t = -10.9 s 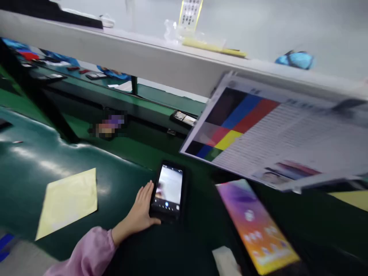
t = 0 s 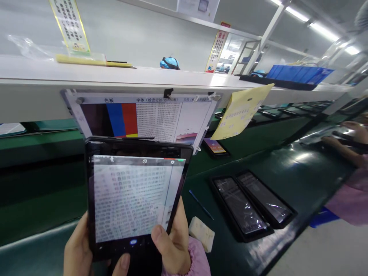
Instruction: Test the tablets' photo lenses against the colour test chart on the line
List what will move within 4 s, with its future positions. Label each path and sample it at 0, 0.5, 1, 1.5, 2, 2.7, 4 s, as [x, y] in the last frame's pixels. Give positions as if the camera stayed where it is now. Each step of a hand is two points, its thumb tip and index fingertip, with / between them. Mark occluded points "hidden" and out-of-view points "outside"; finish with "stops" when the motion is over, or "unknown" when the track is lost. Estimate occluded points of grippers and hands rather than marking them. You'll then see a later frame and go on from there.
black tablet: [136, 199] [141, 209] [142, 219] [139, 257] [139, 254] [139, 249] [139, 249]
small white foam block: [202, 234] [202, 234] [202, 234] [202, 234] [181, 217] [155, 199] [154, 200]
right hand: [156, 229]/[166, 182] [163, 224]/[160, 185] [158, 223]/[160, 200] [178, 233]/[174, 222] [180, 216]/[183, 208] [156, 202]/[158, 194] [155, 201]/[156, 196]

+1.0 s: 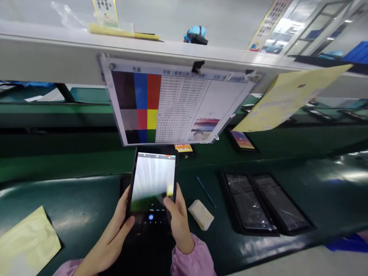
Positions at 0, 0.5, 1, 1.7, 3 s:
black tablet: [153, 188] [146, 217] [146, 215] [147, 212] [146, 211]
small white foam block: [201, 215] [201, 215] [187, 198] [165, 177] [164, 178]
left hand: [131, 210]/[128, 188] [128, 217]/[131, 212] unknown
right hand: [166, 195]/[170, 178] [182, 209]/[179, 200] [185, 197]/[189, 191] [165, 180]/[168, 174] [165, 180]/[166, 176]

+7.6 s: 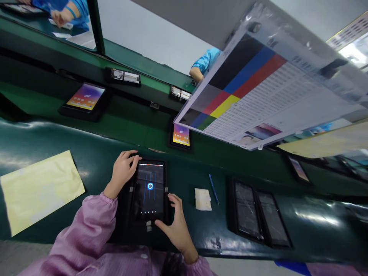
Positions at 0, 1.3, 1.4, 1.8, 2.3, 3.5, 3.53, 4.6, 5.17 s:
black tablet: [150, 189] [150, 194] [150, 194] [153, 193] [153, 194] [149, 198] stops
left hand: [138, 156]/[142, 158] [145, 162]/[146, 165] [145, 161]/[145, 165] [140, 161]/[149, 164] [142, 163]/[150, 163] [138, 161]/[143, 167] [138, 161]/[143, 167] [139, 161]/[146, 166] [141, 159]/[146, 166]
right hand: [159, 219]/[168, 196] [151, 225]/[166, 200] [151, 226]/[167, 200] [152, 227]/[171, 197] [172, 196]/[167, 184] [168, 195]/[161, 189] stops

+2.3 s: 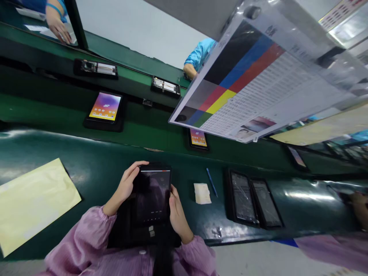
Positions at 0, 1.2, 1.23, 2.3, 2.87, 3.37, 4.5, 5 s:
black tablet: [153, 195] [149, 199] [149, 199] [149, 198] [148, 198] [147, 198] [151, 195] [201, 173]
left hand: [139, 166]/[147, 164] [135, 163]/[140, 169] [135, 164]/[140, 169] [136, 164]/[143, 167] [138, 161]/[144, 167] [138, 160]/[146, 168] [138, 164]/[146, 159] [182, 204]/[173, 177]
right hand: [172, 194]/[167, 183] [168, 194]/[160, 188] [168, 194]/[160, 188] [167, 194]/[160, 189] [166, 193]/[158, 190] [165, 193]/[157, 191] [173, 190]/[161, 193] [245, 204]/[213, 186]

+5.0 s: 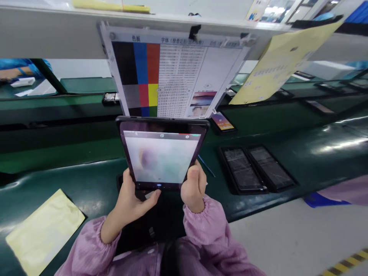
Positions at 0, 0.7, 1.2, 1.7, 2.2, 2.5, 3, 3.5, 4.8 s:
black tablet: [162, 155] [167, 154] [167, 154] [166, 153] [168, 153] [167, 154] [166, 155] [152, 189] [149, 197]
small white foam block: [197, 177] [197, 177] [197, 177] [197, 177] [197, 177] [197, 177] [197, 177] [197, 177] [164, 164]
left hand: [156, 187]/[141, 167] [161, 190]/[141, 169] [161, 191]/[140, 169] [160, 190]/[140, 170] [151, 194]/[147, 172] [138, 195]/[134, 166] [138, 194]/[136, 165] [130, 193]/[134, 188] [145, 210]/[132, 190]
right hand: [194, 165]/[175, 162] [210, 169]/[180, 168] [209, 168]/[179, 162] [207, 168]/[178, 163] [204, 167]/[184, 158] [200, 164]/[182, 156] [195, 160]/[181, 153] unknown

